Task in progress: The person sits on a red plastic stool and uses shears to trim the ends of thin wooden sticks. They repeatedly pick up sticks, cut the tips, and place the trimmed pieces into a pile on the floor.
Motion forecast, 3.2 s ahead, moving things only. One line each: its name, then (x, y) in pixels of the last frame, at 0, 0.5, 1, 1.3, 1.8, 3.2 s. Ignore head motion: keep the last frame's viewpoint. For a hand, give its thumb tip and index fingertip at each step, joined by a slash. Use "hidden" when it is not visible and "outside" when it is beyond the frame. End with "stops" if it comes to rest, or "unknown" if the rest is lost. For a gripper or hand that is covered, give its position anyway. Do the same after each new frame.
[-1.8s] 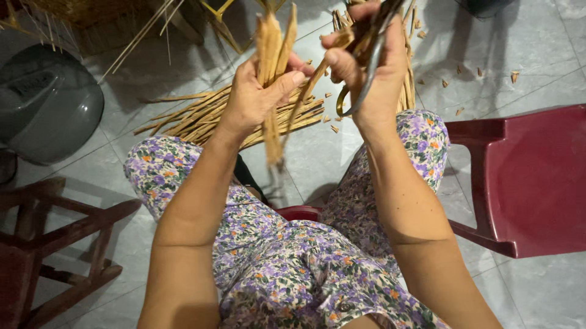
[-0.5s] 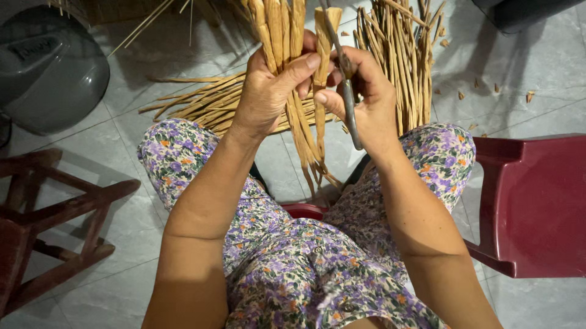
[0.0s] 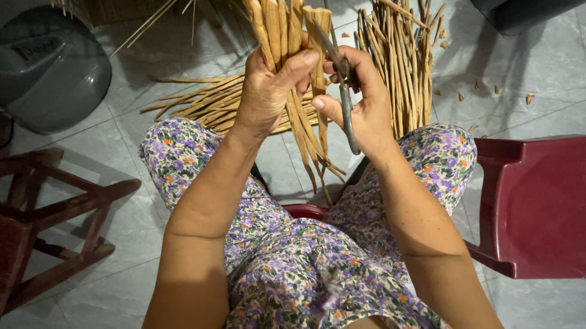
right hand: (312, 104)/(334, 56) (309, 99)/(331, 57) (305, 101)/(337, 54) (305, 97)/(336, 54) (310, 92)/(331, 58) (314, 101)/(328, 67)

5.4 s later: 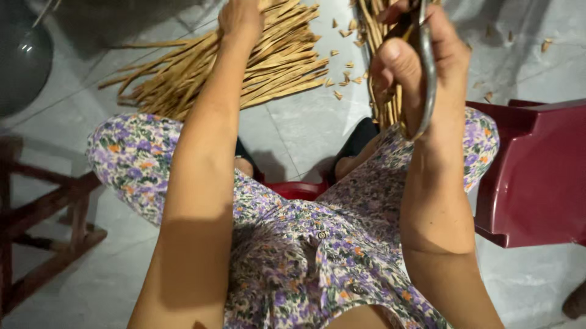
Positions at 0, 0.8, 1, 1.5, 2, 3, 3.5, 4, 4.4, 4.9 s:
metal shears: (419, 38) (412, 5) outside outside outside (348, 27) (344, 24) (337, 26) (334, 26) (324, 26)
bundle of thin tan sticks: (240, 32) (254, 39) (246, 29) outside (292, 54) (276, 56) (276, 58) (270, 47) (266, 51) (254, 51)
left hand: (267, 8)/outside (277, 37)/(271, 23) (266, 17)/outside outside (329, 48)/(327, 26) (305, 13)/(314, 3) (307, 16)/(315, 2) (300, 10)/(305, 0) (296, 10)/(299, 4) (283, 9)/(287, 8)
right hand: (388, 44)/(393, 22) (380, 32)/(383, 16) (380, 21)/(382, 8) (361, 9)/outside (358, 23)/outside (305, 71)/(337, 4) (303, 61)/(333, 10) (300, 53)/(318, 18) (299, 50)/(317, 16) (293, 48)/(308, 23)

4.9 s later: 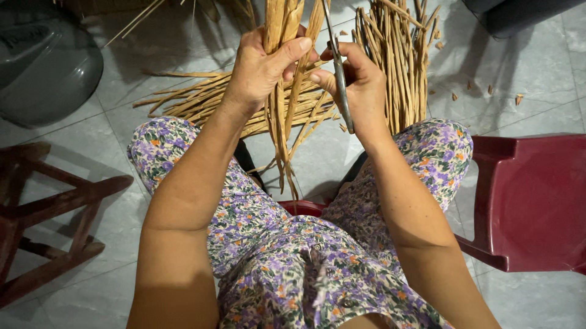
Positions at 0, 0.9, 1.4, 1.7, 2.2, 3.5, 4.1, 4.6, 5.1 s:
metal shears: (337, 59) (412, 74) (441, 100) (453, 64) (451, 45) (367, 50) (347, 63) (342, 64) (338, 64)
bundle of thin tan sticks: (279, 73) (255, 83) (277, 101) (287, 109) (289, 94) (296, 84) stops
left hand: (307, 42)/(308, 43) (260, 28)/(254, 35) unknown
right hand: (310, 74)/(323, 57) (408, 37)/(389, 52) (434, 56)/(414, 68) (438, 42)/(425, 49) (432, 44)/(422, 42) (333, 80)/(351, 39) (315, 95)/(341, 45) (315, 92)/(330, 59) (313, 87)/(325, 61)

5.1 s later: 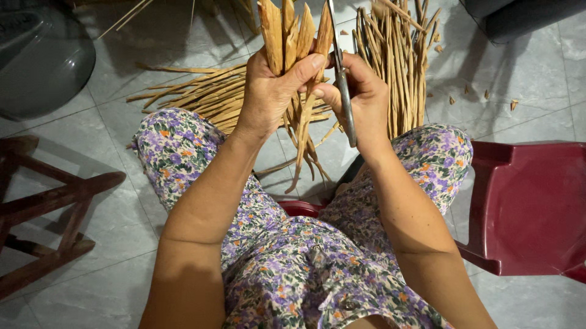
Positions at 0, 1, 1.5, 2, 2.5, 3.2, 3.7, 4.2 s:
metal shears: (339, 66) (482, 101) (559, 158) (570, 158) (548, 141) (424, 84) (370, 60) (355, 66)
bundle of thin tan sticks: (293, 87) hidden hidden (388, 118) hidden hidden hidden hidden
thin tan stick: (318, 134) (318, 134) (318, 134) (318, 134) (325, 126) (338, 99) (340, 68) (316, 59)
right hand: (313, 88)/(326, 62) (524, 67)/(474, 58) outside/(565, 153) outside/(573, 133) (579, 128)/(540, 124) (406, 62)/(420, 46) (332, 79)/(355, 53) (323, 94)/(342, 62)

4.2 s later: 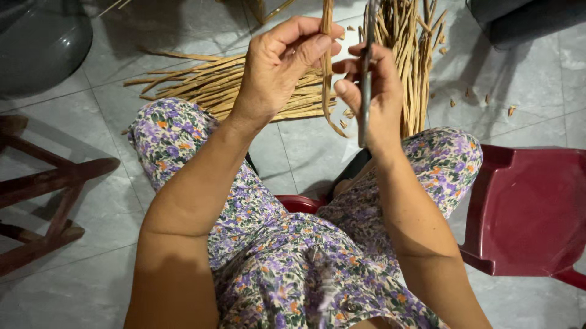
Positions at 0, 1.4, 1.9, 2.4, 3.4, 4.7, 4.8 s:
metal shears: (366, 59) (358, 76) (404, 67) (414, 54) (454, 40) (372, 56) (371, 56)
thin tan stick: (327, 50) hidden hidden (261, 89) (311, 78) stops
small bunch of tan sticks: hidden hidden hidden hidden (351, 79) (334, 86) (334, 86)
right hand: (332, 86)/(352, 55) (329, 82)/(342, 67) (382, 71)/(382, 62) (393, 70)/(394, 61) (396, 50)/(436, 28) (336, 85)/(363, 48) (336, 85)/(363, 49)

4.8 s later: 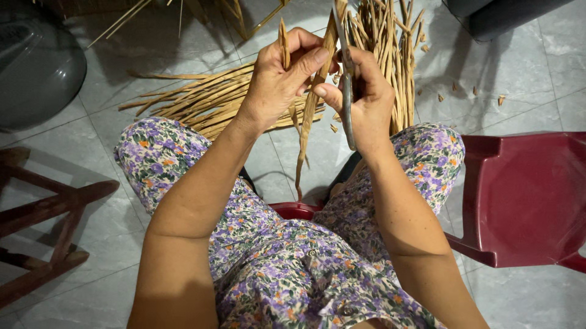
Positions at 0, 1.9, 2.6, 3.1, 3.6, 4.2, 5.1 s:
metal shears: (346, 59) (410, 51) (423, 43) (414, 37) (402, 44) (397, 48) (334, 62)
small bunch of tan sticks: (313, 91) (257, 98) (264, 86) (286, 76) (291, 86) (300, 88) (284, 83)
left hand: (324, 51)/(326, 55) (271, 46)/(266, 48) (277, 62)/(268, 54) (317, 43)/(321, 38) (329, 79)/(329, 66) (339, 83)/(337, 69) (315, 53)/(313, 48)
right hand: (315, 90)/(338, 53) (411, 57)/(391, 52) (422, 54)/(405, 48) (372, 47)/(398, 19) (347, 53)/(380, 26) (337, 69)/(375, 35) (302, 97)/(334, 52)

